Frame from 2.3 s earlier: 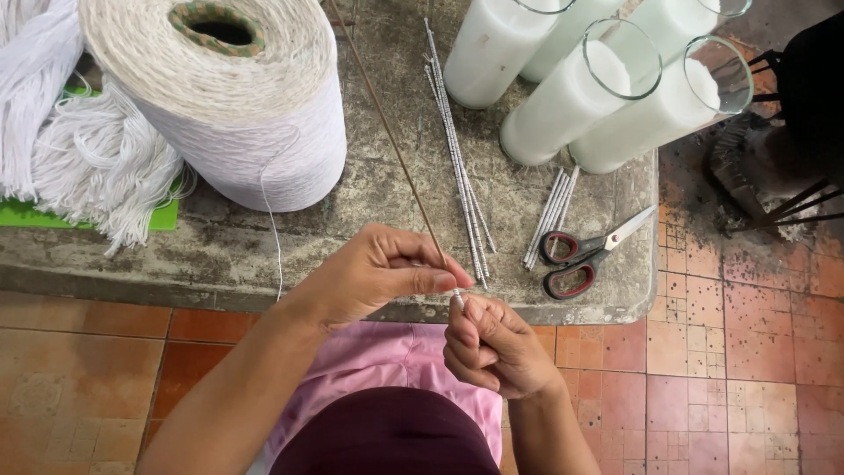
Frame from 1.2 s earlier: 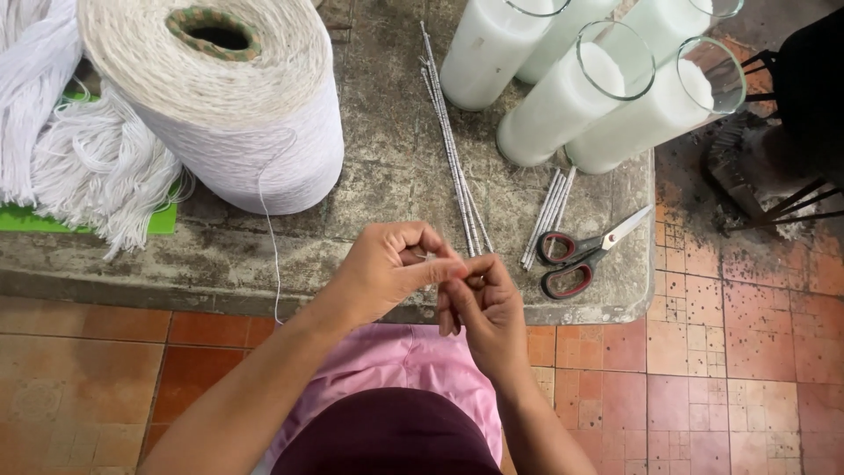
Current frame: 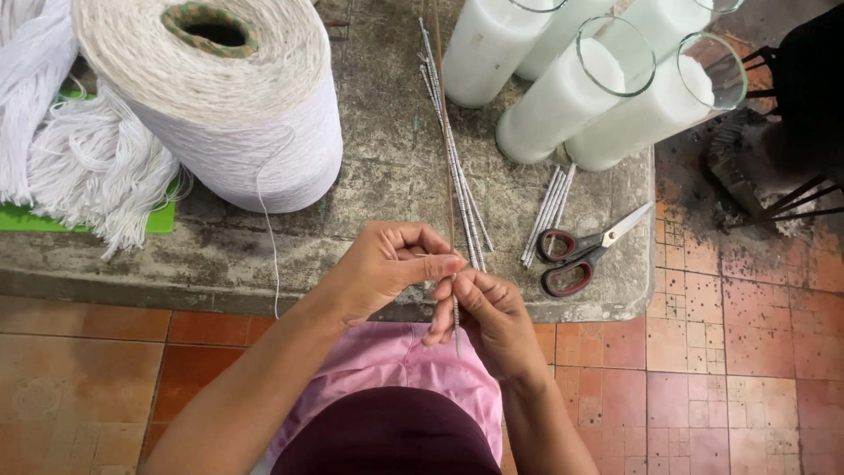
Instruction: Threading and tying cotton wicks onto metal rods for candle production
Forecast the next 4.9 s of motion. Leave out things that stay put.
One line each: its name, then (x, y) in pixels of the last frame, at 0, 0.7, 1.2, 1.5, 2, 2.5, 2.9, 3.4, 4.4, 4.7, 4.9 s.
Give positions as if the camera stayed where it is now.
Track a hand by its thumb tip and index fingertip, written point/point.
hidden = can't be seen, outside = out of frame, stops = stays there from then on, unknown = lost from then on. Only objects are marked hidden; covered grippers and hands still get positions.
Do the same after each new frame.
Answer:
thin brown metal rod: (448, 178) (431, 182) (436, 185) (425, 189) (435, 195) (421, 185) (414, 193) (441, 167) (440, 165) (448, 166) (441, 177)
white cotton wick thread: (455, 274) (448, 281) (452, 284) (446, 283) (445, 284) (447, 287) (444, 284) (451, 256) (439, 255) (447, 249) (444, 259)
left hand: (464, 274)/(463, 266) (464, 270)/(455, 268) (459, 275)/(456, 264) (465, 271)/(456, 267) (465, 273)/(447, 270) (456, 274)/(445, 266) (446, 267)/(458, 268) (449, 249)/(452, 247) (441, 242)/(444, 235) (443, 245)/(451, 243) (448, 251)/(450, 241)
right hand: (456, 274)/(435, 289) (452, 291)/(434, 316) (455, 296)/(441, 325) (452, 295)/(440, 325) (451, 292)/(437, 325) (454, 304)/(441, 334) (453, 308)/(444, 338) (449, 275)/(435, 286) (434, 274)/(443, 258) (433, 259)/(441, 261) (437, 265)/(433, 272)

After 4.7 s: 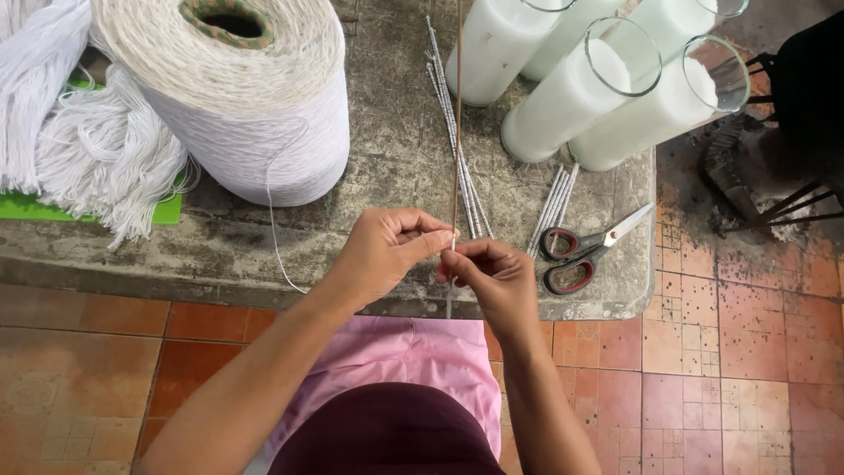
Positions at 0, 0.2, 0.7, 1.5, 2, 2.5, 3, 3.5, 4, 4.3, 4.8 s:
thin brown metal rod: (456, 161) (449, 171) (431, 170) (422, 171) (419, 170) (427, 171) (425, 153) (444, 168) (457, 185) (437, 183) (456, 182)
white cotton wick thread: (454, 243) (451, 253) (448, 239) (448, 239) (448, 240) (445, 242) (447, 242) (459, 244) (465, 260) (451, 263) (464, 270)
left hand: (451, 239)/(459, 237) (456, 244)/(457, 235) (449, 207)/(445, 204) (446, 200)/(441, 200) (443, 198)/(441, 198) (432, 207)/(440, 199) (443, 210)/(450, 202) (462, 234)/(469, 227) (474, 245)/(486, 243) (472, 261)/(462, 248) (487, 260)/(486, 257)
right hand: (439, 254)/(447, 256) (443, 259)/(439, 266) (466, 286)/(446, 282) (469, 280)/(449, 276) (469, 280)/(449, 278) (462, 290)/(448, 286) (490, 252)/(470, 238) (455, 255)/(458, 261) (473, 269)/(468, 291) (468, 274)/(463, 298) (471, 277)/(463, 301)

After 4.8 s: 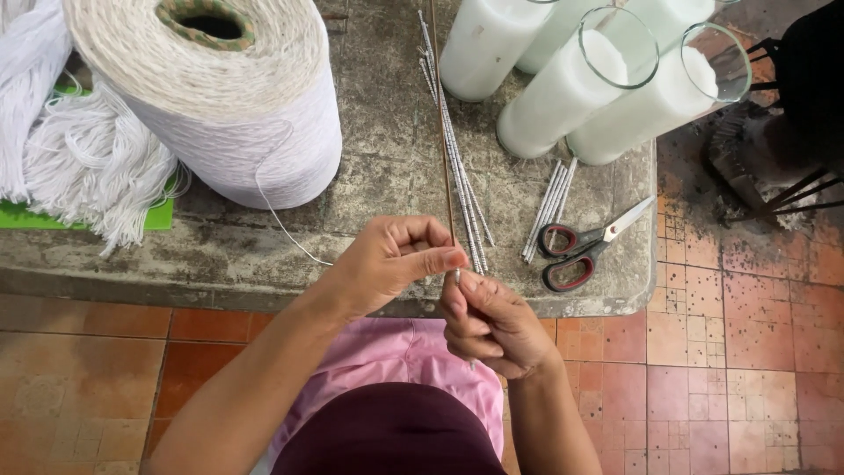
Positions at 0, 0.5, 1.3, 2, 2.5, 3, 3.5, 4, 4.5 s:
thin brown metal rod: (447, 182) (409, 172) (375, 172) (410, 179) (453, 179) (442, 178) (426, 180) (423, 178) (438, 181)
white cotton wick thread: (456, 272) (458, 248) (460, 245) (466, 252) (463, 260) (455, 269) (451, 275) (448, 269) (456, 260)
left hand: (479, 262)/(477, 259) (448, 247)/(449, 244) (454, 245)/(456, 245) (458, 251)/(458, 246) (468, 254)/(472, 249) (473, 262)/(465, 252) (468, 267)/(452, 268) (467, 258)/(449, 259) (467, 248)/(465, 248)
right hand: (465, 278)/(457, 303) (465, 258)/(452, 249) (460, 253)/(464, 239) (466, 258)/(467, 261) (465, 263)/(460, 268) (465, 269)/(440, 279) (460, 279)/(437, 289) (449, 277)/(440, 279) (470, 267)/(447, 290)

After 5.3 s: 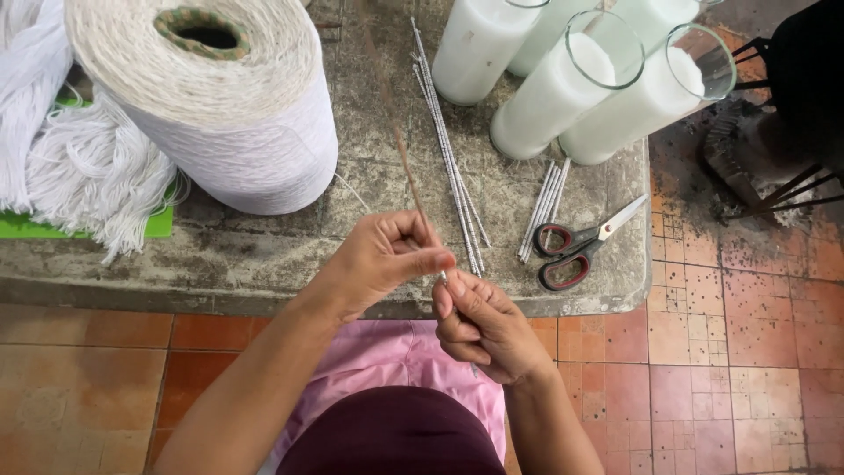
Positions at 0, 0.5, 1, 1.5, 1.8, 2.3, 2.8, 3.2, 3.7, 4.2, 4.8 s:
thin brown metal rod: (411, 185) (424, 179) (415, 181) (413, 193) (422, 184) (433, 179) (428, 187) (430, 202) stops
white cotton wick thread: (443, 274) (452, 267) (450, 269) (446, 270) (452, 268) (458, 257) (458, 270) (454, 271) (453, 272) (452, 266) (449, 256)
left hand: (453, 259)/(448, 250) (460, 259)/(444, 242) (448, 258)/(443, 254) (445, 256)/(442, 253) (446, 252)/(464, 234) (448, 247)/(466, 222) (461, 257)/(441, 248) (459, 256)/(435, 259) (455, 250)/(431, 253) (452, 246)/(439, 246) (438, 229)/(424, 224)
right hand: (457, 280)/(444, 308) (465, 271)/(454, 301) (465, 278)/(462, 312) (462, 280)/(461, 314) (465, 279)/(463, 311) (471, 274)/(468, 307) (469, 279)/(468, 314) stops

